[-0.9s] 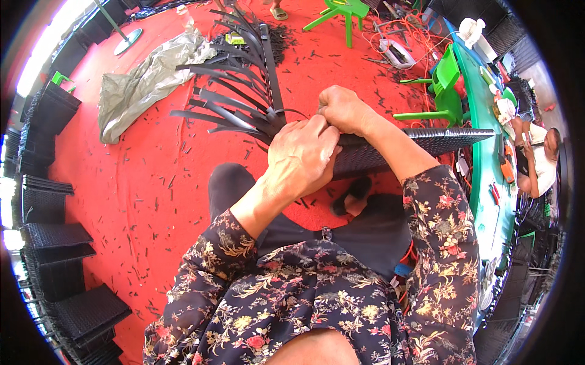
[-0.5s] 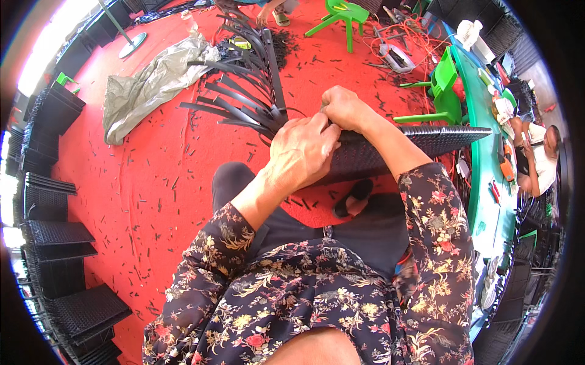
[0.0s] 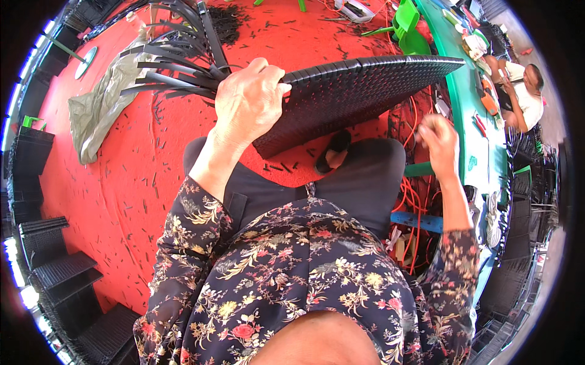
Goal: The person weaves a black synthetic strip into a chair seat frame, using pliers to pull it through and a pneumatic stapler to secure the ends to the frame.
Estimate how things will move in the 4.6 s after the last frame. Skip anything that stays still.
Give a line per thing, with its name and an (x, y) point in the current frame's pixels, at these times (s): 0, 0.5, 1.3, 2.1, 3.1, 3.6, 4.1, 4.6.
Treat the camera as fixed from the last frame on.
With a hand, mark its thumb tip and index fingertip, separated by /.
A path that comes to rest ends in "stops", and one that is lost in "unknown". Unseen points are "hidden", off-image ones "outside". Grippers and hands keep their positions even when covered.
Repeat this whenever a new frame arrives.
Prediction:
black woven chair frame: (334, 99) (338, 100) (346, 99) (313, 114) (332, 110) (337, 109) (333, 101) (336, 88)
grey pneumatic stapler: hidden (472, 213) (467, 211) (350, 118) (341, 132) (422, 151) (468, 216) (466, 217)
left hand: (286, 84)/(277, 82) (246, 72)/(247, 64) (263, 79)/(261, 70) (288, 84)/(289, 76) (292, 98)/(305, 84) (292, 95)/(296, 82) (255, 70)/(248, 53) (226, 63)/(226, 51)
right hand: (420, 127)/(421, 125) (450, 204)/(454, 204) (452, 218)/(470, 217) (398, 187)/(395, 140) (401, 172)/(393, 143) (448, 185)/(443, 168) (452, 219)/(476, 214) (467, 254)/(477, 254)

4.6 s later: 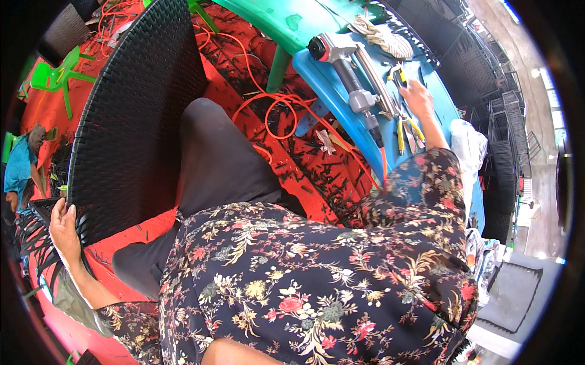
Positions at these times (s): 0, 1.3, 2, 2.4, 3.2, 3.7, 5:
black woven chair frame: (137, 123) (101, 205) (101, 205) (101, 205) (93, 187) (103, 196) (118, 160)
yellow-handled pliers: (399, 78) (47, 251) hidden hidden hidden hidden hidden
black synthetic strip: hidden hidden hidden (65, 195) (75, 161) (62, 157) hidden
left hand: (69, 210)/(64, 201) (57, 213)/(56, 208) (131, 222)/(123, 225) (158, 205)/(150, 214) (118, 214)/(107, 207) (83, 203)/(74, 208) (86, 209)/(74, 204)
right hand: (392, 91)/(403, 81) (90, 183)/(74, 160) (310, 30)/(320, 21) (382, 66)/(394, 55) (68, 203)/(66, 197) (50, 192)/(62, 199) (83, 193)/(86, 183)

